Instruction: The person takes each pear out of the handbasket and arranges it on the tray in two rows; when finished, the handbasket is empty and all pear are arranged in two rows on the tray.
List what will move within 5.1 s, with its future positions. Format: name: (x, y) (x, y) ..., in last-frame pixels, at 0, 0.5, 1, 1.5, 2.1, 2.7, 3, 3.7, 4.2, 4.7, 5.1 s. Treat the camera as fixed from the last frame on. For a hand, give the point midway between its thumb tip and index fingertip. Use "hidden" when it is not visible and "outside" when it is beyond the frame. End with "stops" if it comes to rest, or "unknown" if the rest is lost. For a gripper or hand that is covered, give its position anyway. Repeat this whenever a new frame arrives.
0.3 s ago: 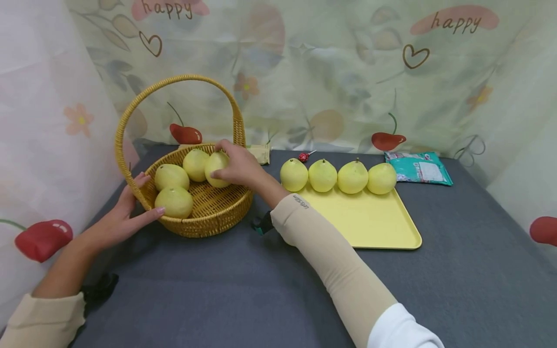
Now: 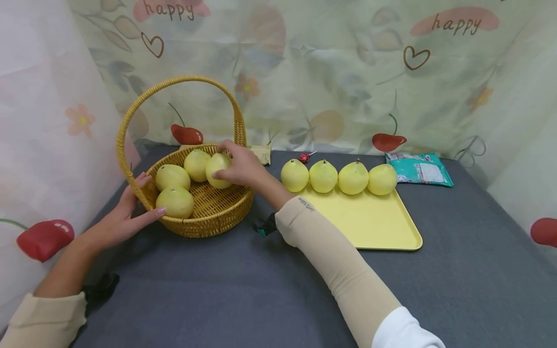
yellow-green pear: (219, 170) (222, 170) (231, 167) (244, 168) (276, 178) (297, 193) (297, 197) stops
right hand: (217, 163) (221, 162) (230, 161) (246, 163) (276, 173) (294, 188) (294, 192) (293, 194) (256, 175) (184, 196) (172, 195)

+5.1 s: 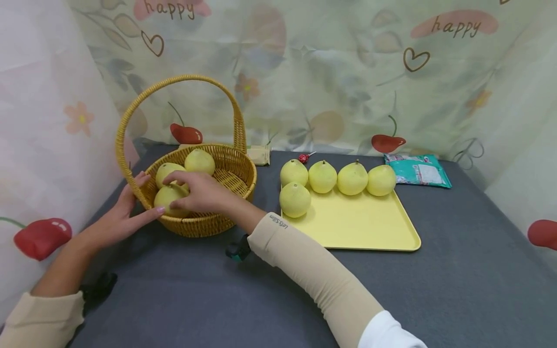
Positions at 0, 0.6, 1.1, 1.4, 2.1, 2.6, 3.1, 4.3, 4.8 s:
yellow-green pear: (171, 200) (169, 197) (169, 196) (172, 196) (186, 191) (203, 182) (222, 173) (298, 159) (320, 171)
right hand: (171, 195) (169, 197) (168, 196) (170, 193) (185, 186) (200, 178) (220, 169) (297, 158) (318, 168)

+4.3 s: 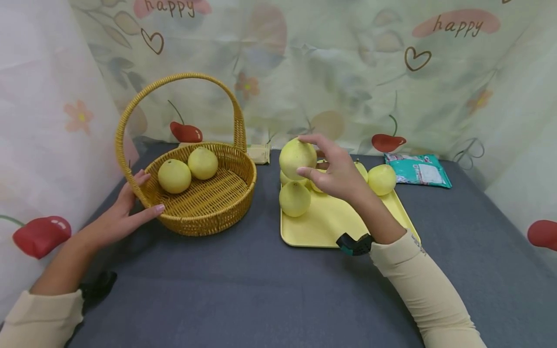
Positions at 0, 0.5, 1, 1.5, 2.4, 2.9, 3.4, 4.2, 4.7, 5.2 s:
yellow-green pear: (298, 159) (321, 170) (327, 187) (327, 198) stops
right hand: (297, 157) (319, 167) (324, 181) (326, 193) (319, 180) (231, 157) (203, 161) (204, 166) (200, 165) (198, 154)

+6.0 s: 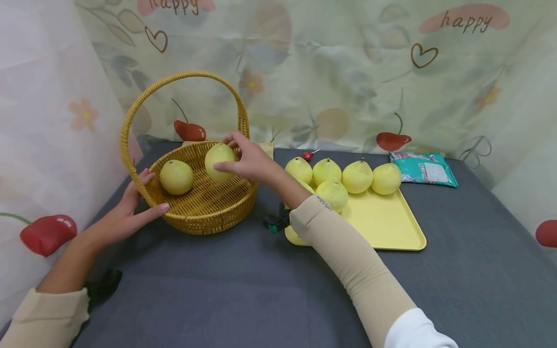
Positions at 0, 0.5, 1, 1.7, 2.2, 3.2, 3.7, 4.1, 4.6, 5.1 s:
yellow-green pear: (220, 162) (236, 155) (261, 154) (329, 153) (357, 165) (364, 203) stops
right hand: (221, 155) (237, 148) (261, 147) (329, 145) (351, 154) (360, 196) (360, 197) (355, 195) (305, 170) (219, 168)

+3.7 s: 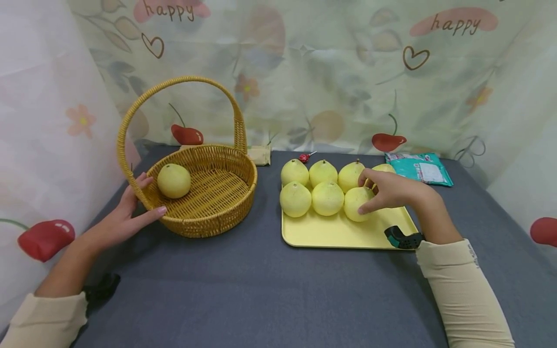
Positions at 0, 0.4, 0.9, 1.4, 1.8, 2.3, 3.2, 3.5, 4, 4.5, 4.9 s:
yellow-green pear: (173, 181) (173, 181) (173, 181) (173, 181) (173, 181) (173, 184) (176, 194) (178, 191) (189, 184) (225, 166) (274, 162)
right hand: (355, 198) (350, 196) (301, 171) (216, 171) (186, 180) (178, 181) (176, 189) (177, 187) (187, 179) (221, 161) (269, 156)

